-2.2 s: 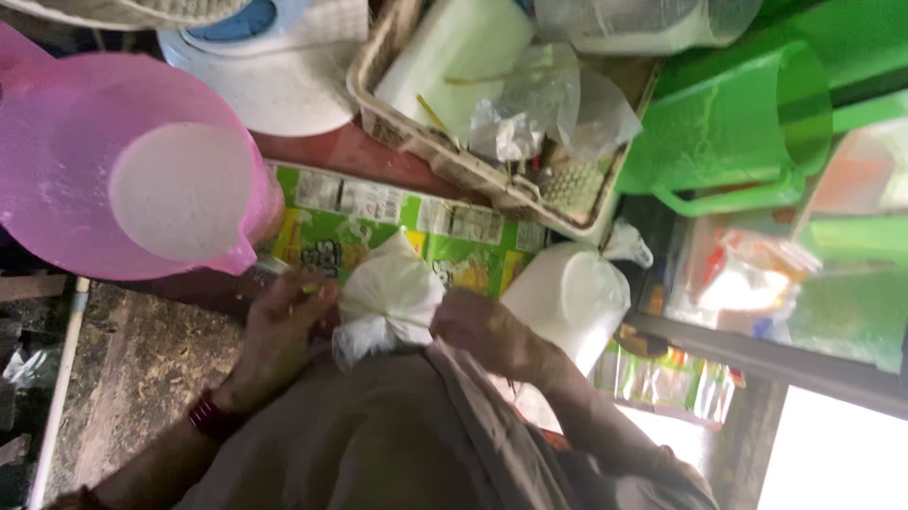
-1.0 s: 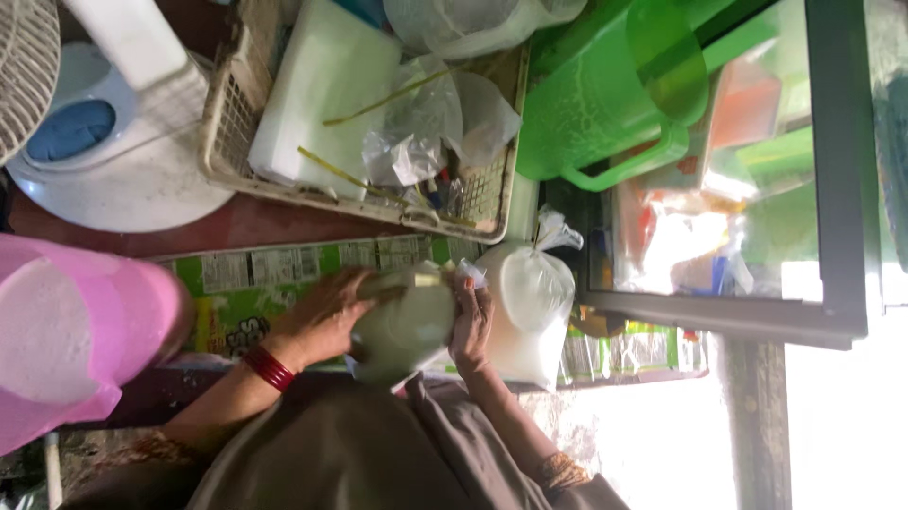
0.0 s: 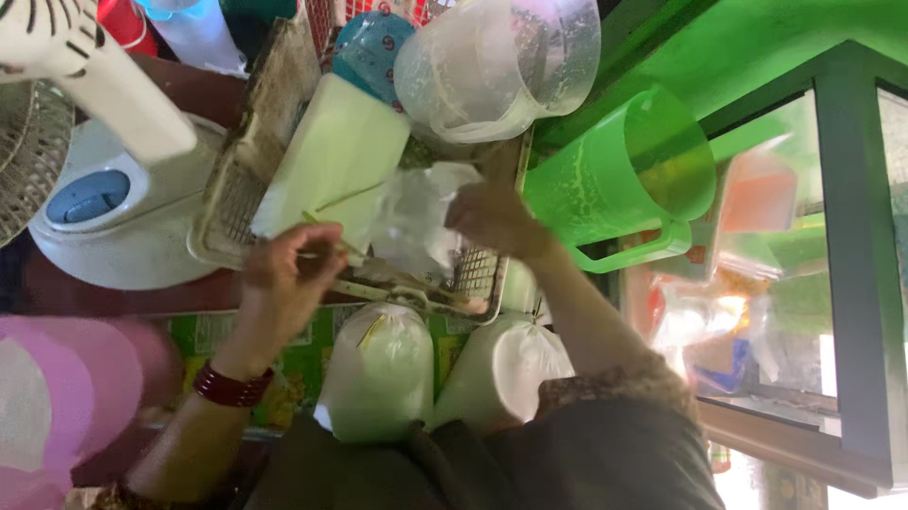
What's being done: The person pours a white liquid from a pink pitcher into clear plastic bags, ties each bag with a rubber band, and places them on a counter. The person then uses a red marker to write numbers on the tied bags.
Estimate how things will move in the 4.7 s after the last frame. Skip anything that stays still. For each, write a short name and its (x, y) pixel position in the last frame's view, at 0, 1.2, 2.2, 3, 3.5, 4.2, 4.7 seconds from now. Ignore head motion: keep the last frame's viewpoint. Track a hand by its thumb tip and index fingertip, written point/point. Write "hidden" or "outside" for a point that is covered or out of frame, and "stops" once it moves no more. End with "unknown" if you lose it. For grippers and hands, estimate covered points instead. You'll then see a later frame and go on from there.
clear plastic bag for white liquid: hidden hidden (527, 267) (630, 335) (474, 409) outside outside
crumpled clear plastic bag: (423, 215) (439, 236) stops
left hand: (347, 255)/(337, 225) (309, 155)/(308, 119) (348, 121)/(340, 107) (456, 333)/(464, 301) (315, 451)/(343, 427) outside outside
right hand: (462, 224)/(456, 220) (526, 244)/(525, 234) (557, 267)/(558, 266) (776, 350)/(751, 282) (632, 349)/(618, 289) outside outside

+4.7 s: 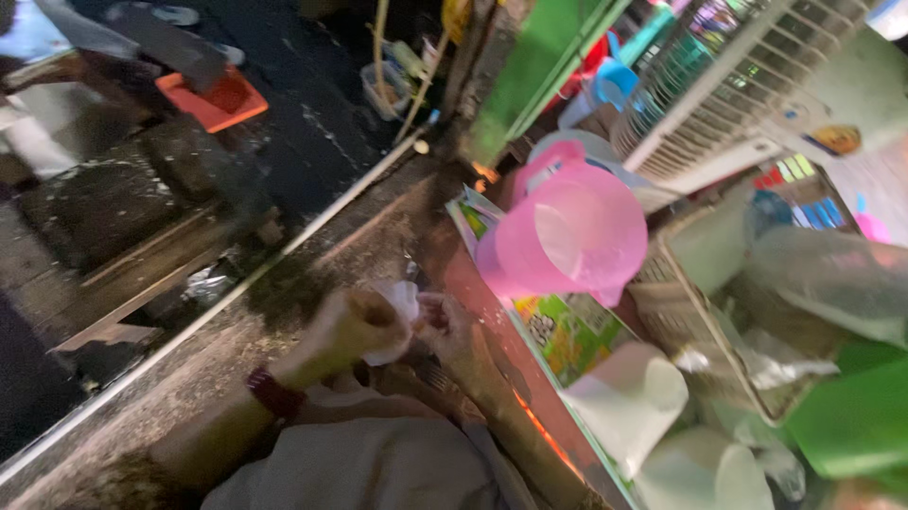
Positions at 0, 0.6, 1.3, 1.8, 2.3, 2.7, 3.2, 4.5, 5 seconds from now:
pink plastic pitcher: (565, 234) (565, 234) (565, 234) (569, 228) (550, 294) (588, 346) (689, 373) (784, 346) (699, 306)
clear plastic bag for white liquid: (390, 319) (400, 304) (355, 268) (335, 201) (435, 196) (462, 230) (549, 306) (551, 338) (581, 308)
left hand: (398, 332)/(397, 331) (374, 303)/(400, 293) (311, 293)/(313, 246) (315, 238)/(304, 189) (452, 213)/(481, 173) (503, 288)/(564, 242) (596, 352)/(667, 267) (618, 337)/(625, 240) (607, 303)/(627, 234)
right hand: (413, 326)/(420, 295) (457, 287)/(441, 272) (439, 174)/(516, 145) (468, 284)/(489, 264) (606, 339)/(643, 305) (641, 361)/(676, 319) (749, 372)/(782, 323) (654, 283)/(676, 267) (488, 302)/(507, 279)

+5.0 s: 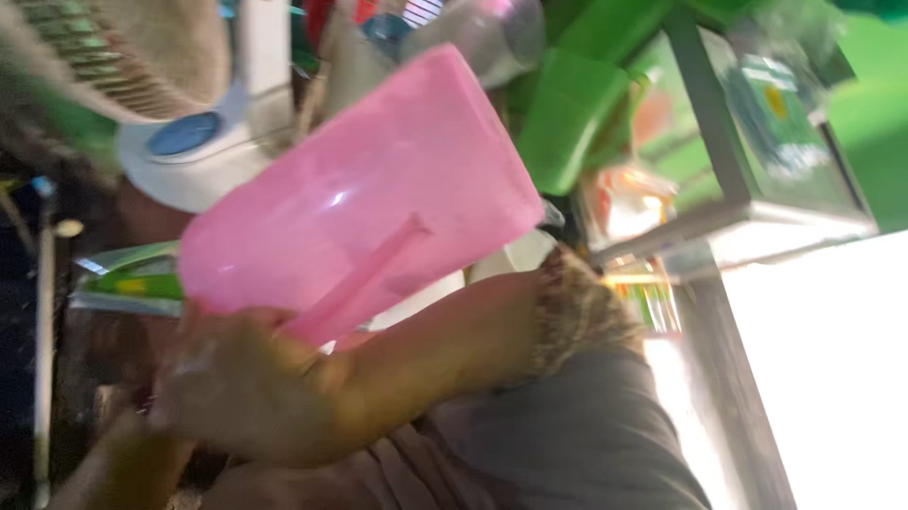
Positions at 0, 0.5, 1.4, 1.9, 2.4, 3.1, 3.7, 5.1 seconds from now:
pink plastic pitcher: (369, 198) (550, 256) (689, 310) stops
clear plastic bag for white liquid: (309, 281) (324, 233) (319, 255) (300, 308) (282, 284) (285, 276) (286, 281) (288, 322)
yellow band tie: hidden hidden hidden hidden (365, 143) (365, 143) (297, 274) hidden
left hand: (312, 262)/(271, 187) (285, 262)/(268, 189) (286, 287)/(271, 216) (286, 342)/(208, 230) (288, 303)/(283, 283) (268, 287)/(275, 276) (283, 269)/(297, 261) (286, 336)/(285, 319)
right hand: (138, 417)/(146, 370) (619, 294)/(623, 281) (455, 301)/(499, 228) (322, 282)/(320, 257) (288, 278)/(271, 251) (432, 136)/(428, 134) (335, 311)/(328, 330) (261, 279)/(250, 285)

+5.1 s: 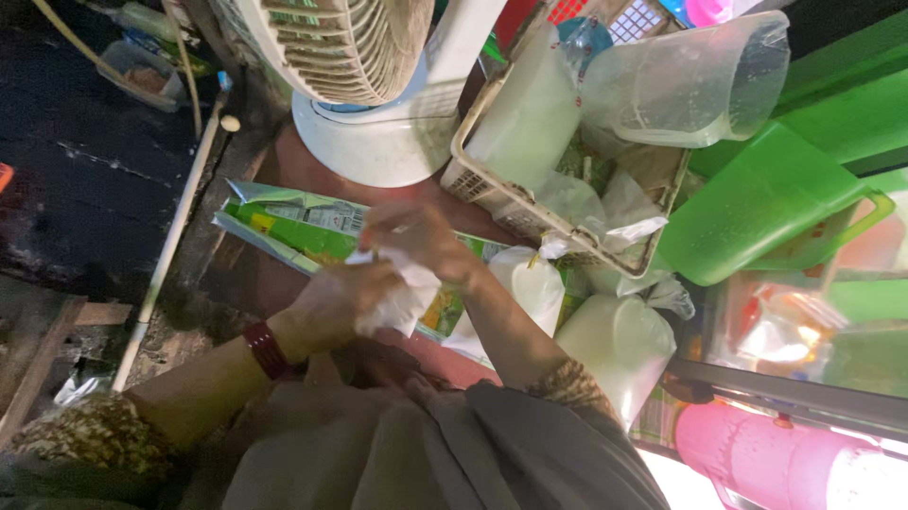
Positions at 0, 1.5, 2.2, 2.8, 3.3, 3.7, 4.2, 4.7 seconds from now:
clear plastic bag for white liquid: (397, 290) (399, 268) (400, 268) (390, 314) (379, 302) (404, 259) stops
yellow band tie: hidden (419, 277) (436, 231) (420, 285) (415, 245) (411, 214) (404, 218) (424, 274)
left hand: (392, 302)/(397, 287) (386, 292)/(399, 287) (403, 322)/(410, 323) (401, 317)/(393, 325) (394, 318)/(395, 313) (405, 299)/(408, 298) (405, 306)/(413, 305) (394, 296)/(418, 282)
right hand: (390, 243)/(376, 243) (456, 265)/(440, 269) (435, 280)/(421, 265) (431, 301)/(422, 309) (366, 361)/(359, 353) (427, 248)/(418, 240) (414, 237)/(413, 205) (454, 253)/(445, 260)

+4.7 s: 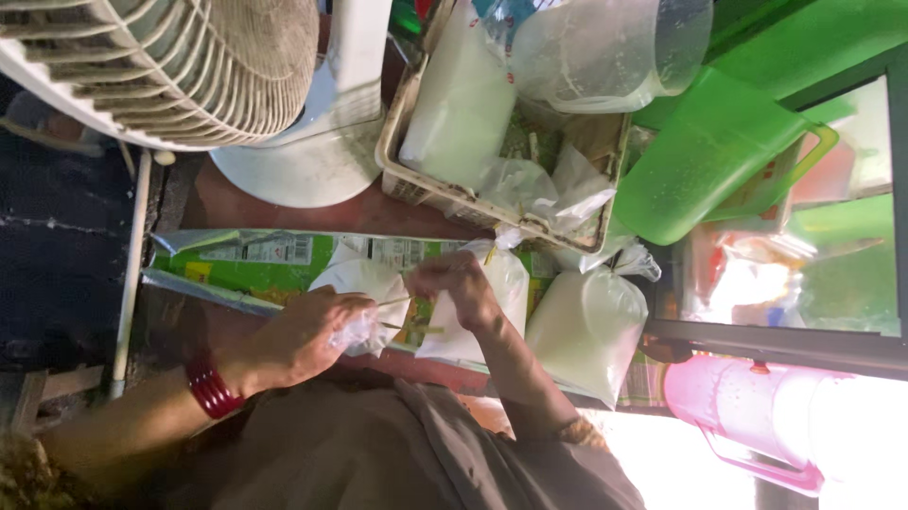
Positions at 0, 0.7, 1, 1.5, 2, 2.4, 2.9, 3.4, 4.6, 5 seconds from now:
clear plastic bag for white liquid: (362, 297) (368, 297) (362, 293) (364, 293) (364, 290) (376, 296) (373, 293) (379, 294) (345, 307) (354, 301)
yellow band tie: (389, 302) (369, 233) (366, 222) (378, 229) (385, 270) (390, 301) (383, 299) (377, 299) hidden (365, 325)
left hand: (360, 332)/(383, 312) (369, 285)/(374, 276) (359, 278)/(360, 268) (363, 284)/(362, 267) (376, 301)/(377, 280) (383, 289)/(384, 271) (396, 311)/(406, 290) (358, 266)/(356, 269) (365, 318)/(358, 334) (368, 335)/(375, 329)
right hand: (416, 274)/(409, 283) (406, 263)/(401, 253) (391, 269)/(387, 251) (388, 283)/(388, 276) (400, 284)/(388, 273) (415, 303)/(405, 299) (409, 308)/(393, 302) (415, 335)/(404, 329) (368, 393)/(367, 370) (383, 314)/(378, 318)

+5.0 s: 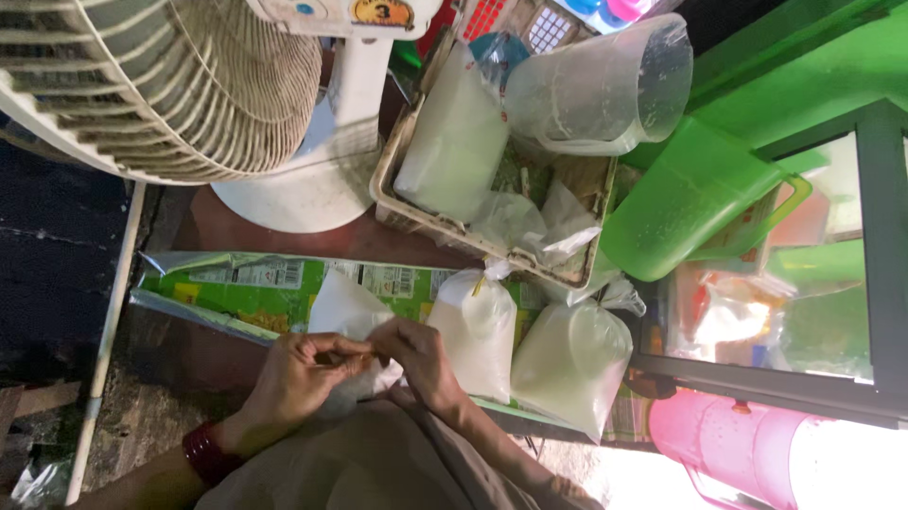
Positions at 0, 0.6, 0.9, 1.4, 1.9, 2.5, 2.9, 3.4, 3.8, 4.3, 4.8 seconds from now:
clear plastic bag for white liquid: (350, 326) (355, 322) (360, 323) (363, 325) (372, 331) (420, 282) (426, 274) stops
yellow band tie: (362, 351) (339, 334) (342, 345) (355, 334) (413, 274) (466, 218) stops
red marker pen: (536, 179) (536, 179) (536, 179) (536, 179) (536, 179) (521, 166) (514, 160) (567, 261) (549, 348) (541, 320) (540, 319)
left hand: (364, 361)/(371, 355) (357, 334)/(369, 350) (354, 334)/(367, 348) (319, 327)/(336, 334) (343, 316)/(347, 326) (407, 334)/(398, 261) (384, 281)/(385, 239) (487, 298)/(488, 284) (430, 381)/(431, 372) (437, 373)/(438, 350) (436, 371)/(449, 339)
right hand: (379, 339)/(374, 343) (381, 357)/(366, 327) (381, 388)/(371, 329) (396, 389)/(406, 366) (424, 362)/(420, 362) (510, 180)/(512, 181) (515, 183)/(518, 176) (573, 270)/(556, 257) (551, 331)/(525, 319) (515, 313)/(517, 297) (514, 311)/(514, 298)

